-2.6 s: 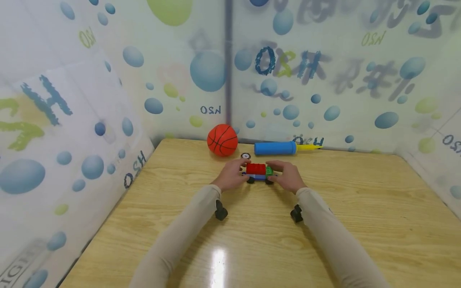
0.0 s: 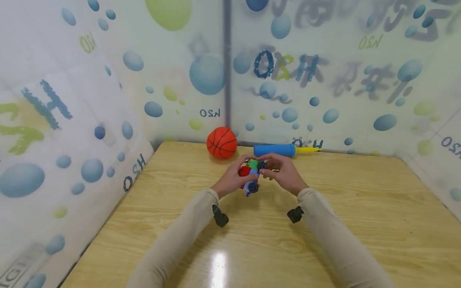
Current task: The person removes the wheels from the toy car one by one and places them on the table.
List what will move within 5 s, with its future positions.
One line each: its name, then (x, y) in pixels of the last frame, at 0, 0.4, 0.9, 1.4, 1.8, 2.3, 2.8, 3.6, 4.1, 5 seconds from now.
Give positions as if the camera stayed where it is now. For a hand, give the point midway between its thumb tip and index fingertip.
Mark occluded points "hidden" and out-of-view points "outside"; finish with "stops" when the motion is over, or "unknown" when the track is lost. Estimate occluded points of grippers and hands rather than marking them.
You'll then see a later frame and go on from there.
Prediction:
black toy wheel: (253, 187) (254, 188) (255, 190) (250, 184) (247, 182) (245, 183) (246, 183) (247, 180) (247, 179) (248, 177)
left hand: (254, 166) (257, 166) (258, 168) (251, 162) (248, 160) (246, 160) (247, 160) (246, 157) stops
right hand: (255, 166) (255, 167) (256, 169) (255, 166) (260, 170) (262, 172) (258, 174) (256, 173) (256, 168) (242, 179)

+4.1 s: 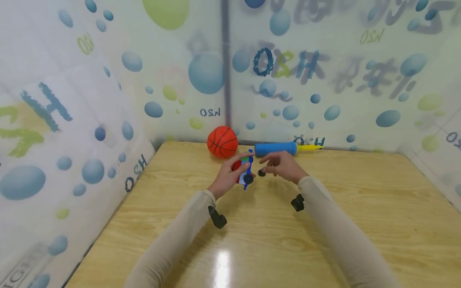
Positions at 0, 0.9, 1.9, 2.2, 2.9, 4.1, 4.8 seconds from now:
black toy wheel: (248, 178) (248, 176) (250, 179) (251, 178) (258, 171) (271, 172) (270, 173)
right hand: (257, 167) (242, 178) (242, 182) (241, 181) (252, 173) (265, 173) (265, 174)

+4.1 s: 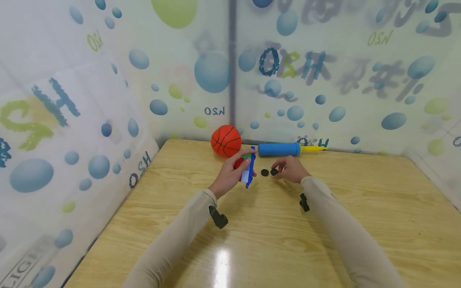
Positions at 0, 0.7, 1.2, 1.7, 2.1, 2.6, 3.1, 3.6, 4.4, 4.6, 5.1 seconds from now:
toy block car with red and green top: (246, 168) (247, 169) (249, 170) (248, 170) (247, 167) (250, 166) (253, 168) (259, 164) (263, 170) (263, 172) (262, 177)
black toy wheel: hidden hidden hidden hidden hidden hidden hidden (254, 174) (269, 180) (271, 180) (276, 177)
black toy wheel: hidden hidden hidden hidden hidden hidden hidden (249, 155) (248, 171) (248, 180) (257, 193)
left hand: (249, 154) (251, 156) (253, 157) (251, 157) (241, 151) (245, 155) (252, 157) (246, 154) (248, 153) (258, 159) (266, 169)
right hand: (268, 172) (268, 174) (268, 174) (269, 172) (265, 166) (253, 164) (242, 171) (251, 168) (264, 161) (262, 159) (262, 155)

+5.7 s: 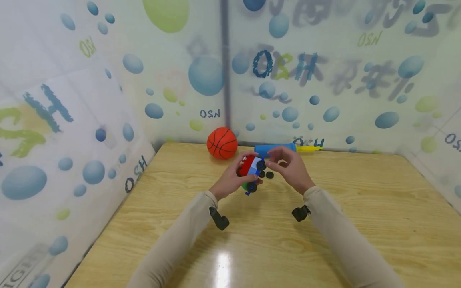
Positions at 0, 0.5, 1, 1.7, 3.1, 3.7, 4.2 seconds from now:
black toy wheel: (261, 166) (261, 167) (262, 170) (264, 166) (278, 175) stops
right hand: (262, 159) (253, 166) (255, 173) (258, 168) (273, 176) (272, 175) (269, 168)

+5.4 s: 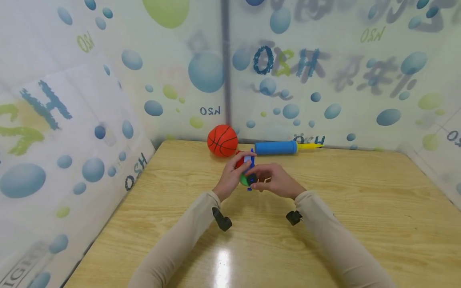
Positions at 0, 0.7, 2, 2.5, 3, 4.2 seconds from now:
black toy wheel: (252, 179) (254, 181) (272, 173) (289, 169) (290, 171) (287, 174)
right hand: (244, 182) (246, 184) (266, 175) (283, 171) stops

